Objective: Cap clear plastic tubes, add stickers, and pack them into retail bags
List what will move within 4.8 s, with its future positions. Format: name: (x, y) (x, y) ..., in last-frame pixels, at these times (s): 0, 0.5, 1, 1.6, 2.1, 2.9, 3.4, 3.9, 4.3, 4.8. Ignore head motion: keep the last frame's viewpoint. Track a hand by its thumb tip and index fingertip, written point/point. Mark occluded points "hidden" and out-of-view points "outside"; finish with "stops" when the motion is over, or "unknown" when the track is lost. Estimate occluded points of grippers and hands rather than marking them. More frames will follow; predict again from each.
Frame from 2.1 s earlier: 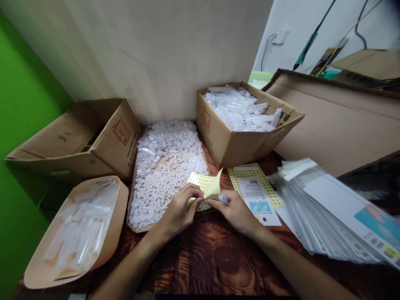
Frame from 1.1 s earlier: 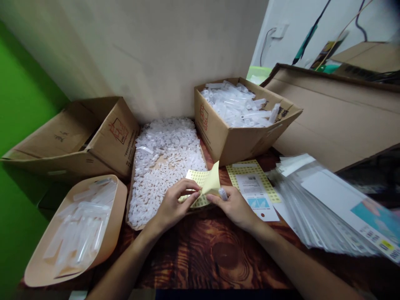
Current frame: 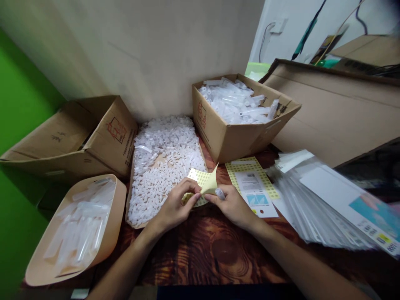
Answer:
yellow sticker sheet: (202, 182) (198, 181) (197, 181) (195, 180) (194, 182) (195, 184) stops
clear plastic tube: (219, 193) (217, 199) (214, 203) (213, 202) (214, 202) hidden hidden hidden hidden hidden
clear plastic tube: hidden hidden hidden hidden hidden hidden hidden hidden (234, 124) (199, 185)
left hand: (201, 194)/(200, 197) (205, 197)/(204, 201) (209, 201)/(208, 204) (209, 200)/(208, 203) (208, 198)/(206, 193) unknown
right hand: (204, 195)/(206, 199) (202, 199)/(211, 202) (200, 204)/(205, 204) (202, 204)/(205, 204) (204, 204)/(207, 205) (96, 263)/(97, 247) (236, 123)/(233, 123) (235, 130)/(233, 127) (226, 124)/(233, 107) (199, 192)/(193, 181)

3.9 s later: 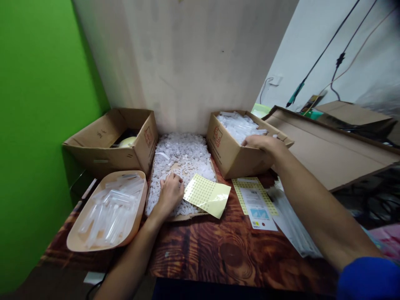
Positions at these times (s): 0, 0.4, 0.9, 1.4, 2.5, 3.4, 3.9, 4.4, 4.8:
clear plastic tube: hidden (250, 145) (215, 189) (210, 194) (215, 193) hidden hidden (223, 200) (221, 201)
left hand: (181, 184)/(182, 184) (189, 181)/(190, 179) (204, 184)/(202, 184) (200, 178)/(198, 179) (212, 188)/(211, 192) (183, 164)/(181, 166) unknown
right hand: (244, 151)/(244, 149) (246, 144)/(250, 134) (215, 195)/(210, 185) (212, 200)/(206, 190) (217, 190)/(210, 199) (209, 202)/(211, 201) unknown

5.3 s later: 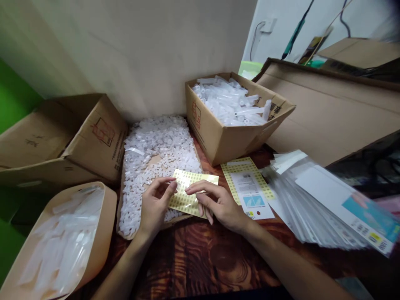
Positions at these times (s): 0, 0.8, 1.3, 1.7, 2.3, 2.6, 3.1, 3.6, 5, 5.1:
clear plastic tube: (209, 197) (212, 204) (202, 195) (202, 196) (204, 194) (202, 195) (204, 196) (196, 202) (108, 228) (86, 223)
small white tube cap: hidden hidden (183, 185) (183, 189) (187, 194) (189, 196) (190, 198) (188, 204) hidden hidden
left hand: (176, 182)/(174, 181) (180, 185)/(177, 182) (181, 186)/(179, 185) (183, 188)/(179, 186) (192, 204)/(184, 188) (190, 198)/(188, 201) (193, 201)/(194, 197) (196, 208)/(192, 206) unknown
right hand: (196, 195)/(187, 196) (203, 186)/(198, 200) (198, 197)/(190, 187) (196, 200)/(196, 192) (195, 193)/(198, 192) (193, 198)/(197, 194) (196, 193)/(198, 196) (195, 201)/(197, 203) (113, 221)/(106, 224) (91, 222)/(89, 223)

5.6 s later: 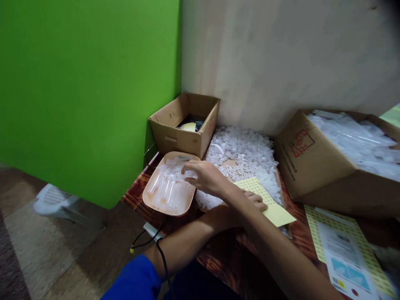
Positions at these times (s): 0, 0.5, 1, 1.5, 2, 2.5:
yellow sticker sheet: (265, 201) (265, 201) (265, 201) (266, 199) (267, 197) (291, 199)
clear plastic tube: (189, 174) (194, 166) (178, 159) (281, 176) (306, 221) (326, 224)
right hand: (186, 178)/(182, 174) (188, 167)/(185, 163) (171, 165)/(175, 172) (256, 167)/(260, 185) (280, 211)/(273, 213) (302, 208)/(293, 215)

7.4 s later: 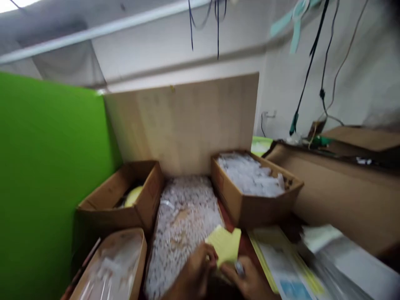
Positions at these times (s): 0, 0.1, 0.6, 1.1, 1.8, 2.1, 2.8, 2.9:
yellow sticker sheet: (224, 245) (224, 242) (224, 239) (225, 237) (225, 240) (225, 239) (217, 233) (217, 233)
clear plastic tube: (239, 268) (239, 263) (239, 266) (240, 266) (238, 268) (238, 265) (230, 276) (230, 276)
left hand: (215, 260)/(216, 262) (213, 261)/(216, 264) (215, 264)/(215, 262) (216, 264)/(217, 260) (213, 263)/(216, 267) (212, 261)/(214, 266) (222, 270)/(223, 277) (223, 271)/(223, 276)
right hand: (221, 263)/(226, 267) (222, 261)/(229, 271) (219, 263)/(229, 279) (221, 263)/(226, 281) (219, 265)/(230, 281) (221, 263)/(231, 278) (226, 279)/(229, 291) (226, 280)/(228, 290)

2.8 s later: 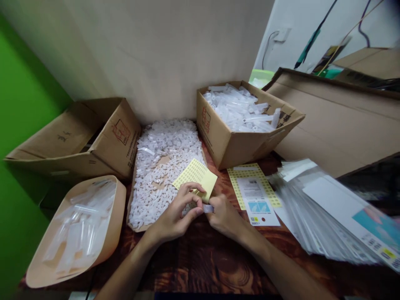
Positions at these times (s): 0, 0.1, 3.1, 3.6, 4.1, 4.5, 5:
yellow sticker sheet: (196, 179) (196, 179) (184, 191) stops
clear plastic tube: hidden hidden hidden hidden hidden (226, 143) (202, 187)

